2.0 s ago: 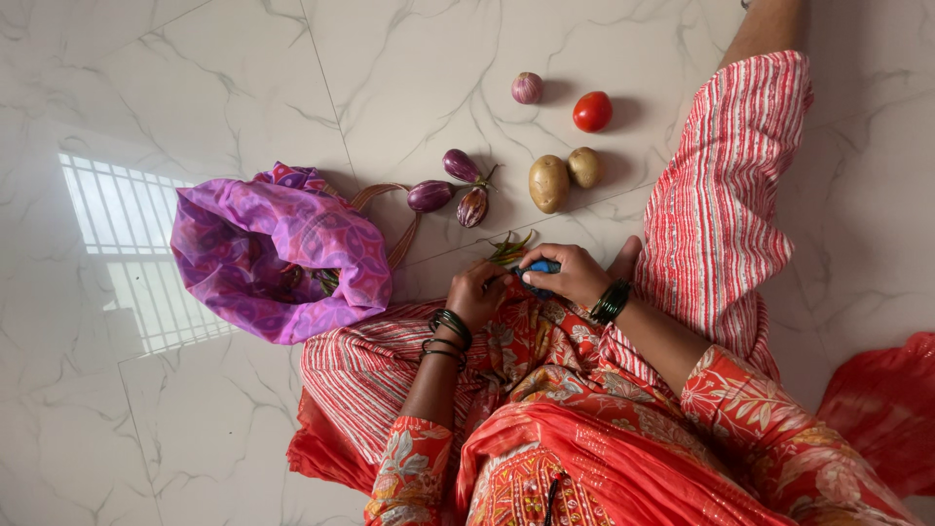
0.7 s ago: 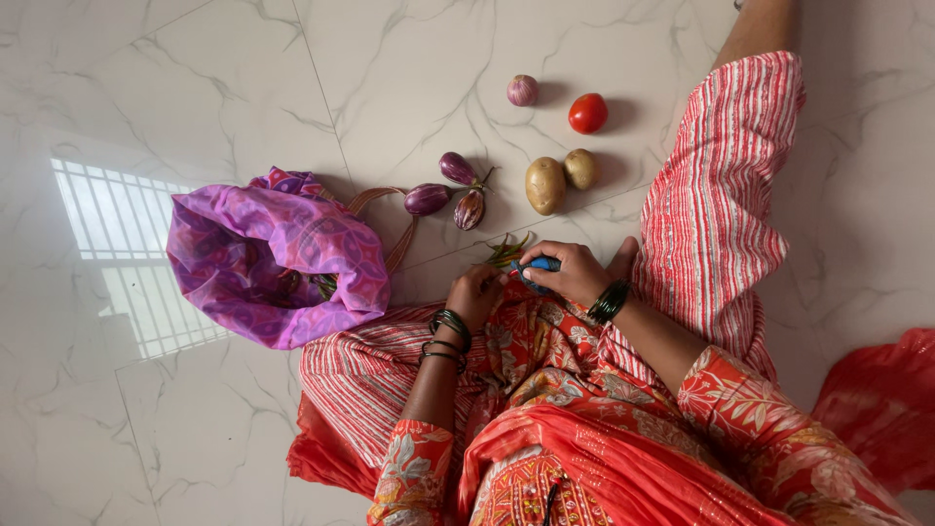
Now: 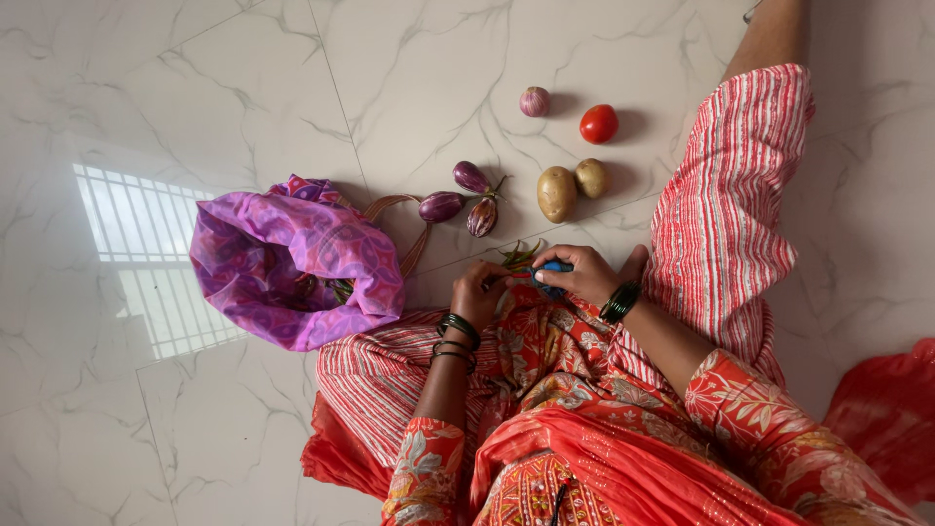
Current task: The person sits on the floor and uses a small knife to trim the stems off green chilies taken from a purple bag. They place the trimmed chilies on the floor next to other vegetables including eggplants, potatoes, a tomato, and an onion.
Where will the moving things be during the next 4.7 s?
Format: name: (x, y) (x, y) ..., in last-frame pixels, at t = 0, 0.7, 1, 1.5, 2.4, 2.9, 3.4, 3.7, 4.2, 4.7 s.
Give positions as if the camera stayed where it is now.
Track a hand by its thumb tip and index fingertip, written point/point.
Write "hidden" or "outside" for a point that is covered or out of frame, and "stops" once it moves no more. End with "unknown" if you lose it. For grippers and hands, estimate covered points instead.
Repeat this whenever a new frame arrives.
small blue cloth: (552, 273) (549, 271) (548, 270) (546, 273) (540, 272) (540, 268) (546, 259) (542, 266) (567, 251) (571, 251)
red chili: (519, 275) (520, 274) (520, 272) (511, 270) (508, 267) (512, 262) (516, 256) (508, 254) (496, 252) (502, 260)
left hand: (510, 280)/(505, 274) (511, 275)/(508, 271) (516, 280)/(513, 274) (505, 273)/(503, 270) (494, 277)/(490, 273) (516, 282)/(511, 272) (506, 269)/(501, 274) (519, 277)/(515, 274) (481, 258)/(475, 257) (452, 248)/(451, 235)
right hand: (540, 278)/(537, 269) (535, 275)/(533, 261) (533, 276)/(530, 264) (531, 278)/(528, 267) (527, 276)/(525, 269) (528, 274)/(526, 265) (533, 264)/(533, 255) (529, 272)/(527, 264) (556, 254)/(552, 245) (562, 252)/(559, 242)

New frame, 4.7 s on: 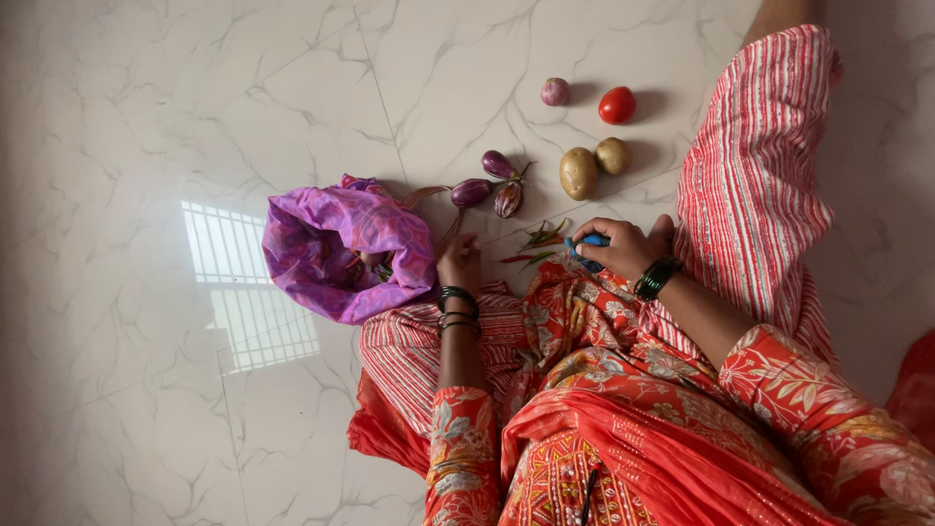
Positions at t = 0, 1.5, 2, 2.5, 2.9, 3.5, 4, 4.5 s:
small blue cloth: (589, 248) (564, 259) (575, 254) (581, 255) (570, 277) (578, 271) (586, 281) (596, 261)
green chili: hidden hidden hidden (537, 262) (543, 263) (552, 265) (559, 266) (563, 266)
left hand: (474, 248)/(473, 236) (350, 270)/(337, 268) (310, 253)/(300, 253) (540, 275)/(532, 269) (561, 274)/(555, 265) (554, 271)/(550, 262) stops
right hand: (579, 249)/(577, 240) (552, 265)/(548, 255) (565, 262)/(562, 251) (583, 228)/(567, 233) (571, 261)/(551, 258) (572, 269)/(573, 262) (575, 277)/(575, 270) (594, 241)/(590, 250)

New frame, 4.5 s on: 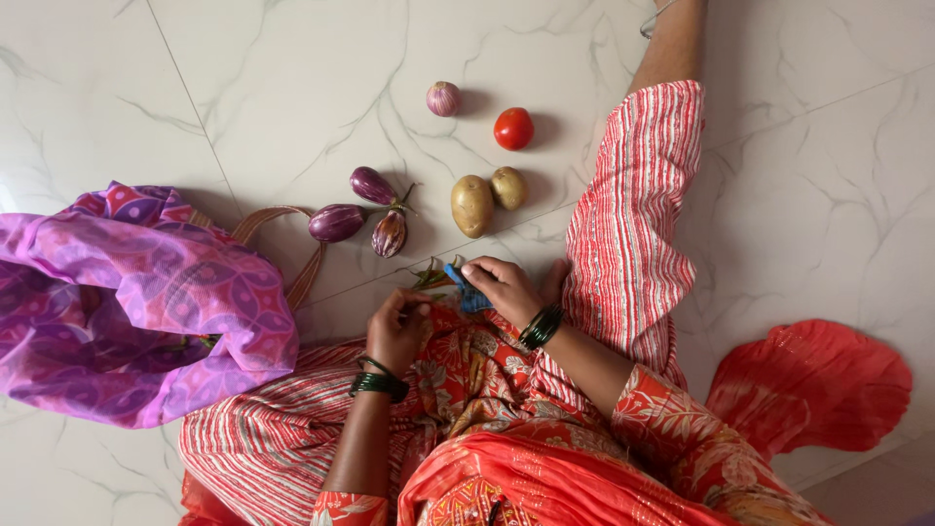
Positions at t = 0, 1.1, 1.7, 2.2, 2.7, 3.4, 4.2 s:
small blue cloth: (467, 289) (453, 309) (458, 298) (456, 306) (460, 317) (464, 294) (462, 285)
left hand: (425, 307)/(426, 301) (426, 306)/(417, 300) (429, 302)/(427, 296) (447, 306)/(439, 302) (440, 304)/(432, 302) (424, 297)/(420, 302) (424, 297)/(422, 307)
right hand: (465, 270)/(460, 276) (452, 293)/(433, 292) (454, 297)/(443, 288) (451, 284)/(434, 291) (451, 302)/(435, 291) (462, 276)/(450, 273) (462, 279)/(453, 270)

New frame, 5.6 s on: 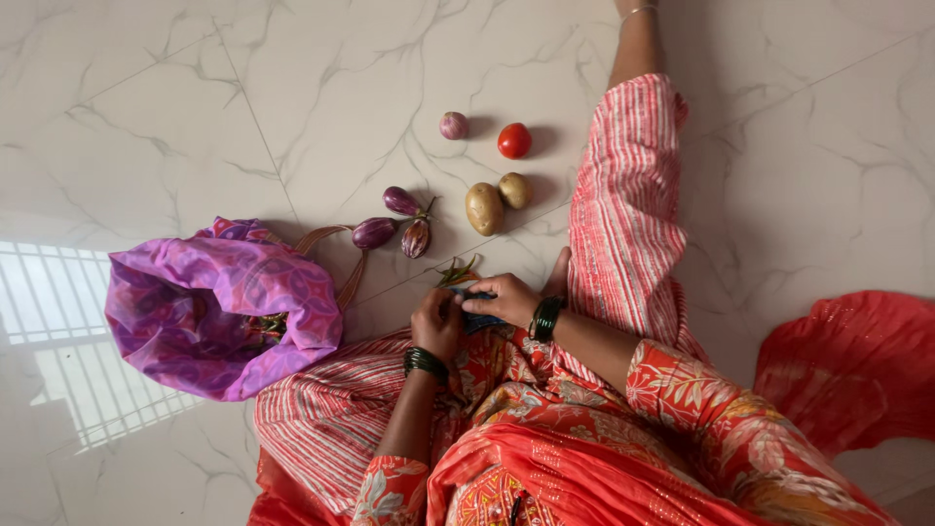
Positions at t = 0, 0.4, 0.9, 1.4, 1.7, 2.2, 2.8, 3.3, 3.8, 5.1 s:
small blue cloth: (476, 307) (480, 301) (475, 307) (475, 306) (482, 309) (490, 306) (496, 300) (494, 301) (497, 297) (494, 343)
left hand: (458, 295)/(452, 297) (449, 292)/(441, 299) (448, 301)/(447, 295) (452, 298)/(447, 301) (461, 301)/(458, 307) (464, 287)/(460, 292) (473, 301)/(469, 297) (462, 296)/(457, 292) (465, 295)/(461, 291) (202, 342)/(208, 337)
right hand: (466, 306)/(463, 294) (471, 298)/(464, 288) (466, 302)/(458, 292) (467, 300)/(465, 295) (472, 290)/(465, 294) (474, 300)/(472, 291) (488, 281)/(489, 293) (484, 294)/(476, 285) (488, 288)/(482, 284) (479, 348)/(480, 345)

